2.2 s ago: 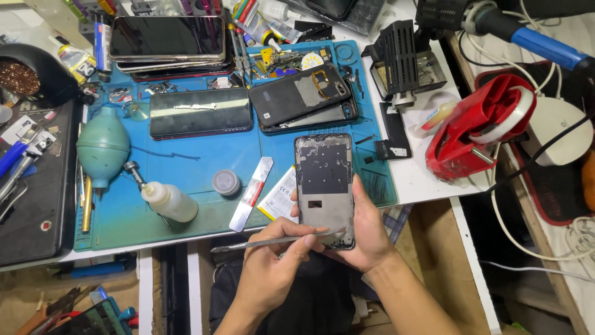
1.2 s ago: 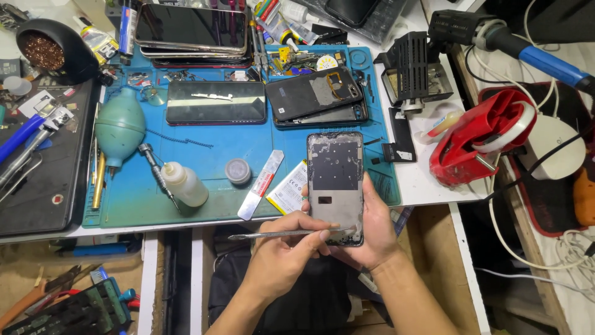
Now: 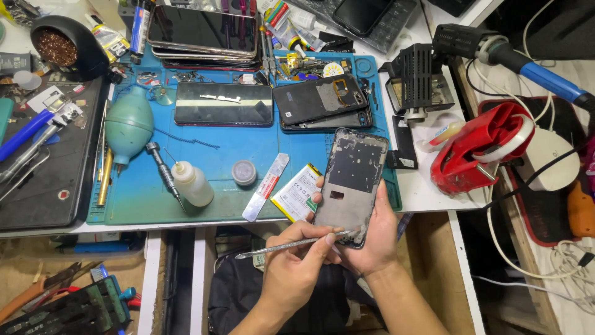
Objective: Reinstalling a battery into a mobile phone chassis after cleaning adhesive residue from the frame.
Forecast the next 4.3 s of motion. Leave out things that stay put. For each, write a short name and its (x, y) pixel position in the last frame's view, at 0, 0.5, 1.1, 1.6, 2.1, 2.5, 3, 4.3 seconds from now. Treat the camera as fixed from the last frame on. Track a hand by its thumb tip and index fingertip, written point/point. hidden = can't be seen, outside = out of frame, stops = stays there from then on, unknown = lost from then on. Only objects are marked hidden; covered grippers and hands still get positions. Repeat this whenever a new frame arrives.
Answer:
grey and black phone chassis: (351, 188) (355, 188) (352, 189) (326, 201) (353, 192) (364, 185) (357, 174) (364, 176)
thin metal pry tool: (296, 244) (302, 259) (245, 274) (325, 264) (246, 218) (243, 223) (288, 292) (358, 222)
left hand: (333, 235)/(336, 233) (339, 244)/(343, 239) (283, 247)/(297, 245) (323, 250)/(342, 237) (292, 217)/(296, 216) (301, 231)/(304, 221) (350, 275)/(353, 261) (386, 254)/(402, 261)
right hand: (380, 176)/(327, 173) (385, 178)/(329, 173) (383, 179)/(332, 169) (361, 196)/(297, 195) (389, 183)/(326, 177) (399, 177)/(346, 162) (390, 166)/(335, 161) (394, 168)/(344, 161)

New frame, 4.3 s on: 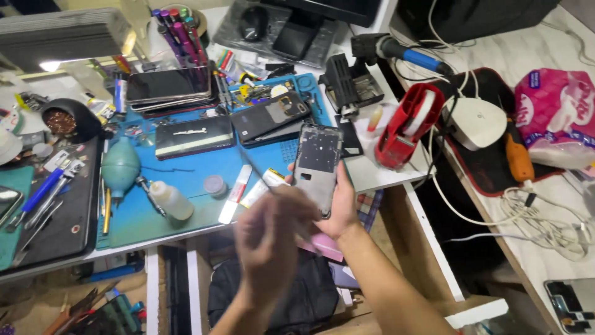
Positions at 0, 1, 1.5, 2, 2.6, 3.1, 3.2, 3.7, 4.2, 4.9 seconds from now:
grey and black phone chassis: (316, 170) (308, 175) (307, 175) (306, 182) (303, 184) (307, 182) (308, 179) (307, 179) (305, 182) (310, 175)
thin metal pry tool: (270, 189) (253, 225) (266, 214) (262, 217) (262, 220) (255, 216) (252, 217) (248, 222) (252, 222) (245, 222)
left hand: (289, 207)/(313, 215) (276, 219)/(288, 213) (278, 211)/(290, 211) (278, 214)/(288, 216) (280, 218)/(291, 218) (271, 213)/(281, 216) (270, 216)/(280, 217) (274, 219)/(285, 216) (274, 218)/(285, 217) (268, 220)/(280, 220)
right hand: (339, 160)/(297, 161) (330, 162)/(285, 170) (329, 162)/(289, 166) (327, 166)/(286, 175) (326, 166)/(278, 183) (329, 166)/(287, 172) (330, 165)/(288, 169) (330, 166)/(282, 175) (327, 168)/(280, 180) (335, 165)/(284, 174)

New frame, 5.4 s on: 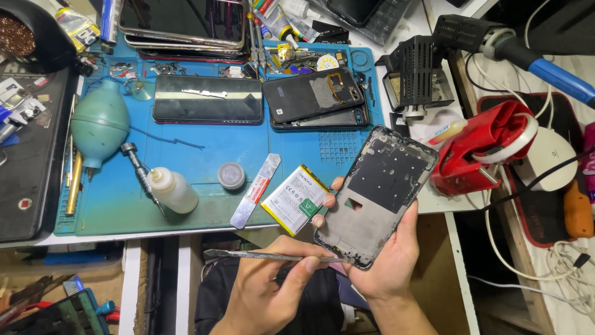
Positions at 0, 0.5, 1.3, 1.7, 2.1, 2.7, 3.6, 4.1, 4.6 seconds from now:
grey and black phone chassis: (376, 197) (370, 197) (374, 196) (368, 199) (381, 196) (376, 198) (378, 198) (355, 203) (337, 212)
thin metal pry tool: (276, 257) (277, 264) (280, 266) (294, 263) (278, 258) (280, 268) (282, 261) (267, 261) (273, 258)
left hand: (315, 259)/(327, 256) (315, 261)/(325, 253) (319, 262)/(331, 254) (320, 260)/(332, 257) (310, 257)/(323, 254) (315, 262)/(324, 258) (314, 260)/(324, 256) (300, 261)/(308, 250) (306, 256)/(317, 248)
right hand: (414, 196)/(338, 186) (408, 189)/(335, 185) (412, 188)/(342, 183) (404, 186)/(337, 184) (421, 194)/(345, 181) (416, 193)/(340, 185) (417, 193)/(346, 181) (392, 191)/(327, 183) (376, 199)/(312, 194)

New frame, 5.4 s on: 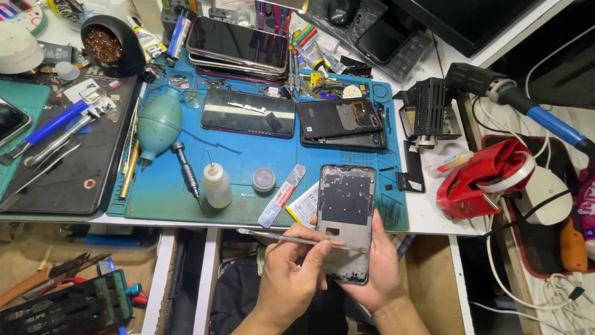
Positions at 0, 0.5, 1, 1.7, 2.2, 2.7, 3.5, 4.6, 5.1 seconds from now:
grey and black phone chassis: (345, 223) (346, 224) (348, 220) (349, 224) (342, 231) (341, 228) (349, 226) (341, 228) (335, 231)
thin metal pry tool: (300, 240) (302, 239) (305, 257) (303, 245) (301, 250) (299, 240) (302, 248) (299, 244) (301, 237)
left hand: (327, 244)/(326, 249) (327, 244)/(328, 246) (337, 255)/(336, 249) (329, 247)/(339, 244) (329, 252)/(339, 249) (327, 243)/(331, 249) (332, 249)/(341, 245) (328, 248)/(334, 249) (323, 239)/(322, 243)

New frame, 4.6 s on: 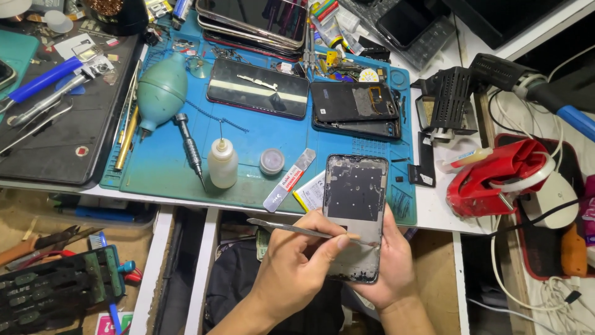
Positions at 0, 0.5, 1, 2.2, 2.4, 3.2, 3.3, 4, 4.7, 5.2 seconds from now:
grey and black phone chassis: (353, 219) (346, 221) (368, 211) (386, 211) (383, 212) (378, 212) (381, 212) (374, 215) (402, 206) (403, 205)
thin metal pry tool: (312, 233) (313, 225) (311, 236) (312, 252) (311, 248) (315, 238) (314, 242) (309, 240) (266, 235) (299, 266)
left hand: (344, 239)/(349, 241) (337, 228)/(334, 233) (341, 241)/(345, 239) (351, 250)/(354, 250) (348, 248)/(351, 251) (347, 241)/(344, 247) (349, 245)/(347, 249) (340, 242)/(335, 251) (312, 221)/(319, 215) (338, 240)/(337, 232)
right hand: (384, 204)/(338, 197) (377, 205)/(333, 199) (396, 200)/(342, 190) (419, 206)/(355, 190) (418, 207)/(351, 192) (409, 204)/(342, 193) (411, 203)/(351, 190) (409, 208)/(344, 195) (434, 200)/(384, 180) (440, 209)/(383, 180)

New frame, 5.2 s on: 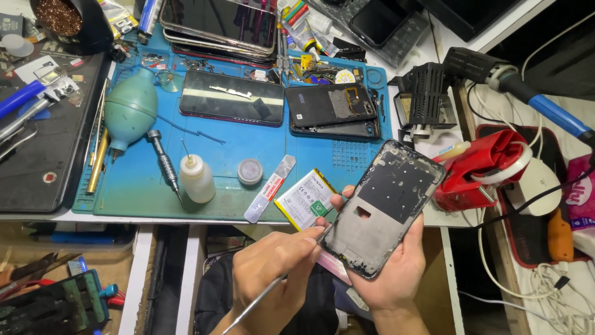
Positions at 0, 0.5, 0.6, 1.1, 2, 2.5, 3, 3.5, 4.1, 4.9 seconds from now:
grey and black phone chassis: (382, 208) (357, 218) (356, 220) (332, 230) (342, 222) (329, 228) (333, 229) (343, 226) (344, 227) (353, 225)
thin metal pry tool: (276, 281) (288, 265) (287, 260) (286, 239) (286, 256) (286, 232) (288, 251) (301, 272) (299, 294) (295, 266)
left hand: (315, 251)/(313, 243) (330, 261)/(338, 250) (329, 259)/(338, 252) (320, 245)/(315, 251) (328, 256)/(329, 255) (316, 236)/(312, 242) (323, 258)/(322, 260) (333, 271)/(336, 265) (331, 280)/(334, 287) (337, 267)/(337, 268)
right hand: (419, 210)/(361, 184) (394, 215)/(329, 196) (391, 216)/(322, 203) (367, 215)/(316, 211) (376, 210)/(312, 204) (360, 212)/(306, 221) (363, 212)/(313, 215) (373, 209)/(315, 206) (374, 209)/(314, 206) (389, 213)/(323, 205)

